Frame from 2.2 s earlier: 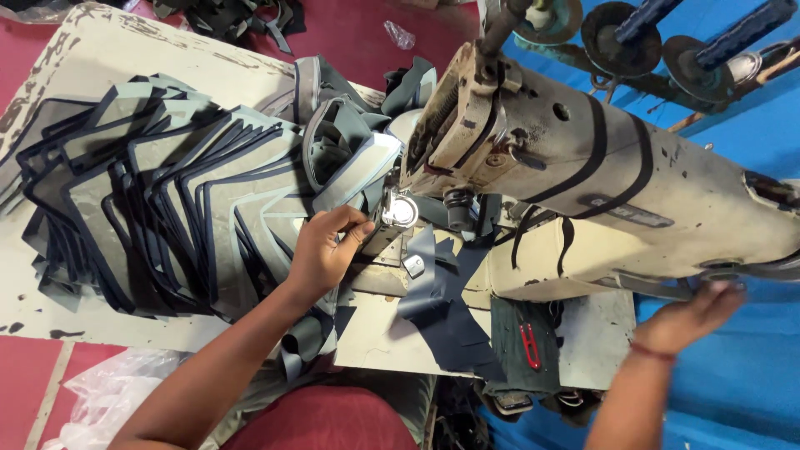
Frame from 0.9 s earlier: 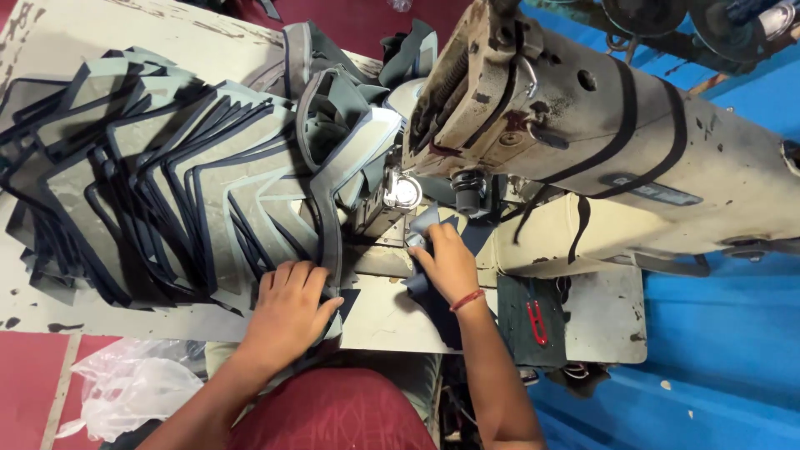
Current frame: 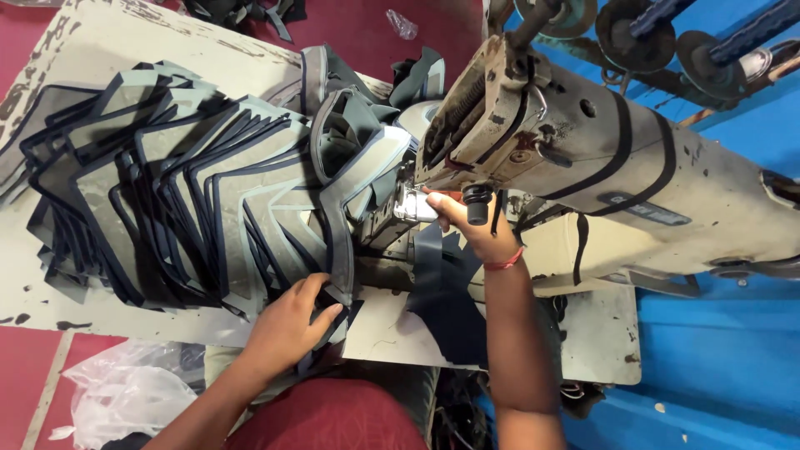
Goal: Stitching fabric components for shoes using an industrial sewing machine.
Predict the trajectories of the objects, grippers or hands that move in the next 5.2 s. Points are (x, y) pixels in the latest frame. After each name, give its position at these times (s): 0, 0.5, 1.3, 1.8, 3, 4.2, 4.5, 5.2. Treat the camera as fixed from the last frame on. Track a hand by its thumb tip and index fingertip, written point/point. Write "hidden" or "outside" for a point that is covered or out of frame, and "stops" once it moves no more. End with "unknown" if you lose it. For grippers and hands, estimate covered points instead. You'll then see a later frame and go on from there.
grey V-shaped shoe panel with navy trim: (338, 238) (330, 254) (337, 305) (349, 264) (370, 284) (380, 259) (378, 273) (380, 272)
navy fabric lining piece: (350, 312) (330, 323) (364, 350) (373, 310) (332, 310) hidden hidden hidden
left hand: (338, 309)/(324, 279) (329, 296)/(328, 291) (353, 254)/(363, 239) (379, 188)/(392, 174) (384, 229)/(389, 191) (383, 259)/(393, 240) (376, 250)/(392, 234) (377, 253)/(395, 241)
right hand: (435, 196)/(426, 192) (398, 258)/(398, 245) (389, 235)/(385, 229) (405, 275)/(401, 271) (409, 222)/(413, 218) (395, 287)/(387, 273) (403, 289)/(389, 268) (404, 293)/(387, 280)

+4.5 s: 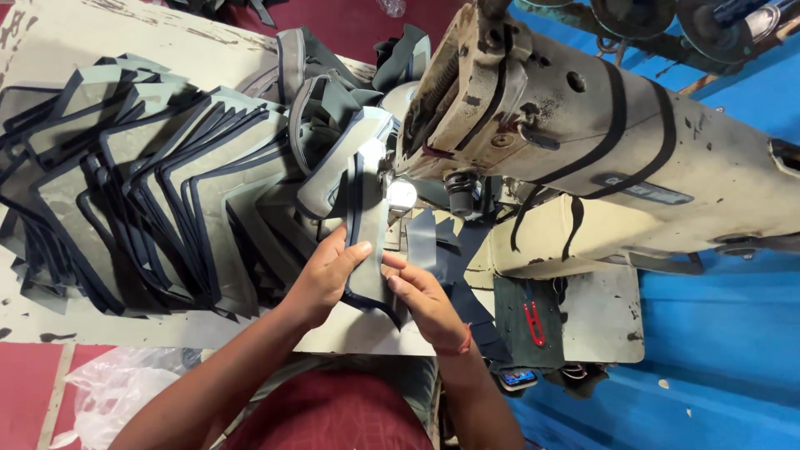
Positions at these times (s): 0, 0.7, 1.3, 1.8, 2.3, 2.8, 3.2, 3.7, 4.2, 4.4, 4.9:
grey V-shaped shoe panel with navy trim: (368, 269) (370, 267) (382, 232) (378, 216) (372, 177) (370, 132) (375, 92) (328, 152) stops
navy fabric lining piece: hidden hidden hidden hidden hidden hidden (441, 267) (441, 267) (423, 282) (345, 292) (321, 374)
left hand: (365, 245)/(381, 226) (365, 247)/(384, 234) (368, 232)/(369, 227) (371, 179)/(375, 174) (351, 222)/(350, 225) (355, 193)/(353, 203) (365, 145)/(361, 149) (372, 293)/(379, 286) (367, 312)/(375, 303) (366, 300)/(374, 278) (349, 394)/(363, 390)
right hand: (397, 281)/(382, 260) (398, 286)/(380, 274) (411, 241)/(410, 251) (385, 225)/(383, 238) (382, 221)/(376, 231) (386, 216)/(373, 231) (359, 248)/(353, 254) (426, 283)/(427, 279) (451, 278)/(456, 276) (369, 302)/(371, 285) (313, 263)/(296, 227)

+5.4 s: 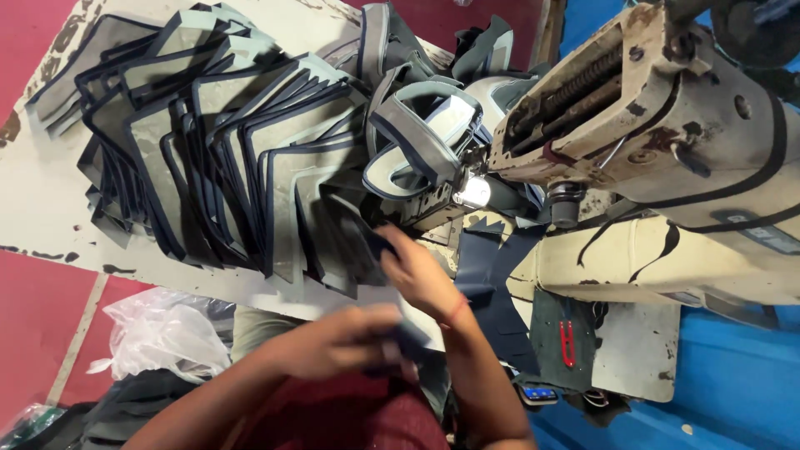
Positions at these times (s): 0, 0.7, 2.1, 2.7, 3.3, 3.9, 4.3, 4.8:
navy fabric lining piece: (406, 340) (367, 238) (401, 342) hidden hidden hidden hidden hidden
grey V-shaped shoe panel with navy trim: (356, 219) (376, 271) (367, 316) (417, 321) (408, 307) (425, 276) (446, 241) (458, 198)
left hand: (394, 353)/(414, 346) (355, 248)/(381, 239) (362, 229)/(367, 208) (451, 242)/(458, 215) (441, 227)/(452, 213) (430, 239)/(442, 235) (429, 245)/(434, 237) (441, 191)/(434, 185)
right hand: (385, 257)/(377, 236) (405, 330)/(396, 306) (393, 342)/(390, 335) (420, 353)/(412, 356) (413, 345)/(406, 349) (436, 312)/(426, 316) (467, 267)/(460, 276) (466, 218)/(464, 234)

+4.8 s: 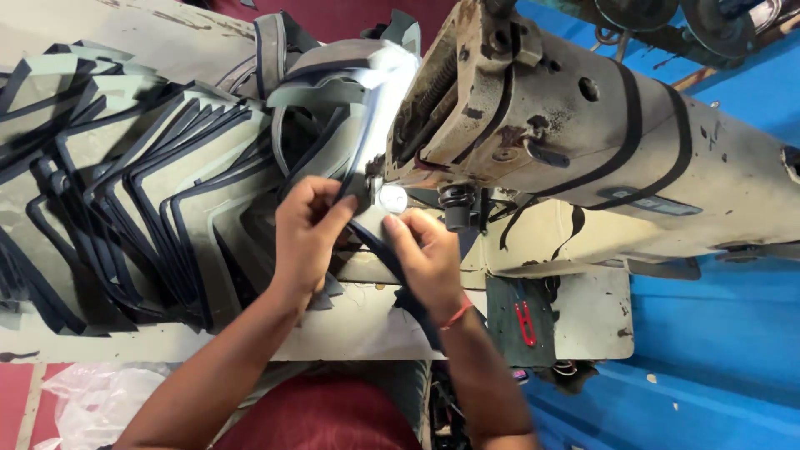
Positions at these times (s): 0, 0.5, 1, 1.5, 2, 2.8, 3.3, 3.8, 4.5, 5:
grey V-shaped shoe panel with navy trim: (369, 206) (361, 208) (359, 186) (359, 153) (355, 113) stops
navy fabric lining piece: hidden hidden hidden hidden (444, 290) (451, 258) (353, 297) (353, 360) (210, 300) (367, 425)
left hand: (353, 201)/(346, 196) (346, 229)/(345, 231) (336, 242)/(338, 239) (337, 179)/(336, 179) (325, 298)/(332, 279) (365, 323)/(372, 310) (346, 317)/(351, 304) (324, 430)/(341, 412) (193, 306)/(199, 269) outside/(359, 445)
right hand: (385, 223)/(388, 239) (374, 240)/(368, 242) (373, 230)/(363, 244) (372, 228)/(356, 241) (383, 384)/(398, 384) (487, 260)/(485, 262) (383, 275)/(383, 275) (216, 281)/(221, 269) (390, 263)/(390, 249) (191, 301)/(195, 246)

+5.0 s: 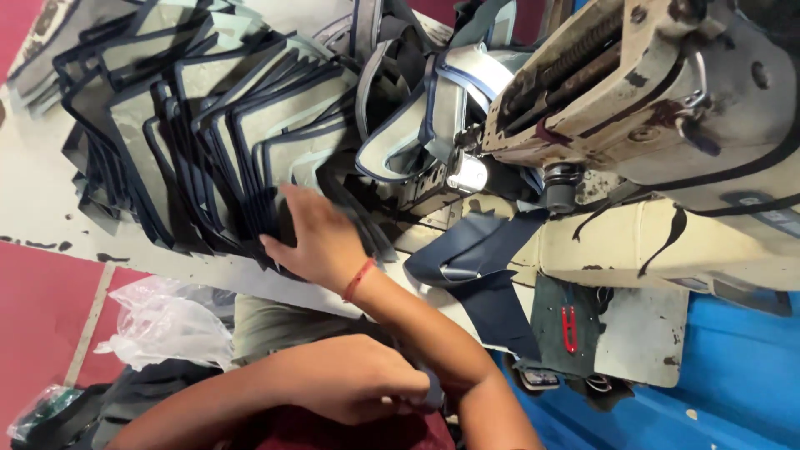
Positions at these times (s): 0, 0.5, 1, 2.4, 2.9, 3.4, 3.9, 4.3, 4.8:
navy fabric lining piece: (428, 390) (383, 308) (398, 279) hidden hidden hidden hidden hidden hidden
grey V-shaped shoe panel with navy trim: (304, 188) (404, 183) (358, 232) (416, 302) (410, 294) (423, 268) (447, 225) (463, 186) (453, 166)
left hand: (394, 417)/(416, 407) (378, 293)/(390, 281) (339, 223)/(370, 219) (454, 209)/(457, 195) (449, 203)/(450, 184) (432, 232)/(444, 233) (432, 235)/(434, 225) (444, 184)/(430, 179) (415, 209)/(413, 210)
right hand: (269, 238)/(285, 186) (417, 253)/(420, 239) (391, 292)/(396, 260) (424, 339)/(421, 347) (417, 331)/(413, 340) (436, 303)/(428, 314) (474, 249)/(468, 259) (482, 202)/(485, 206) (453, 211)/(445, 209)

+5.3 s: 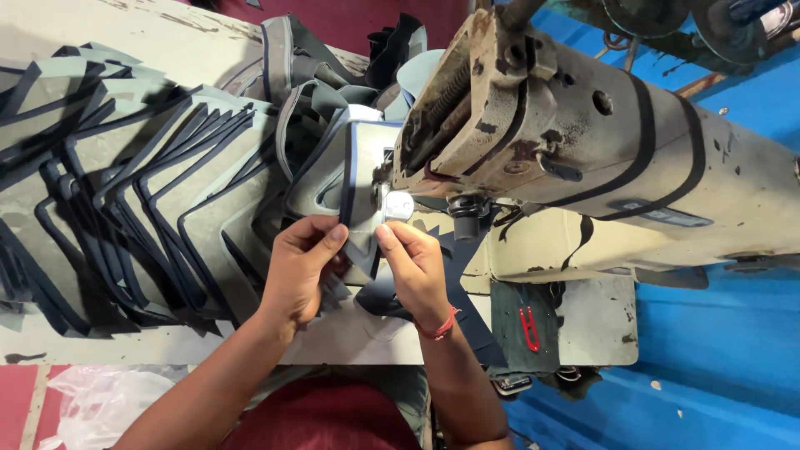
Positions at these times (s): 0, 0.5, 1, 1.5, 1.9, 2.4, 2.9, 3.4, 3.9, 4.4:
grey V-shaped shoe panel with navy trim: (364, 169) (363, 135) (351, 137) stops
navy fabric lining piece: hidden (434, 267) (404, 271) (346, 311) (404, 395) (375, 438) (304, 282) (340, 310) (332, 325) hidden
grey V-shaped shoe panel with navy trim: hidden hidden (229, 252) (229, 252) (229, 252) (236, 273) (265, 307) (286, 282) (308, 345) (360, 340)
left hand: (339, 232)/(340, 227) (346, 183)/(347, 173) (356, 320)/(360, 299) (331, 300)/(348, 289) (345, 405)/(356, 386) outside (266, 273)/(297, 269) (291, 292)/(313, 276) (294, 235)/(298, 230) (381, 253)/(379, 237)
right hand: (381, 231)/(379, 250) (367, 250)/(349, 254) (374, 307)/(393, 292) (358, 330)/(356, 311) (268, 272)/(279, 245) (286, 321)/(275, 292) (339, 344)/(319, 319) (329, 327)/(328, 291) (346, 360)/(349, 356) (374, 372)/(370, 379)

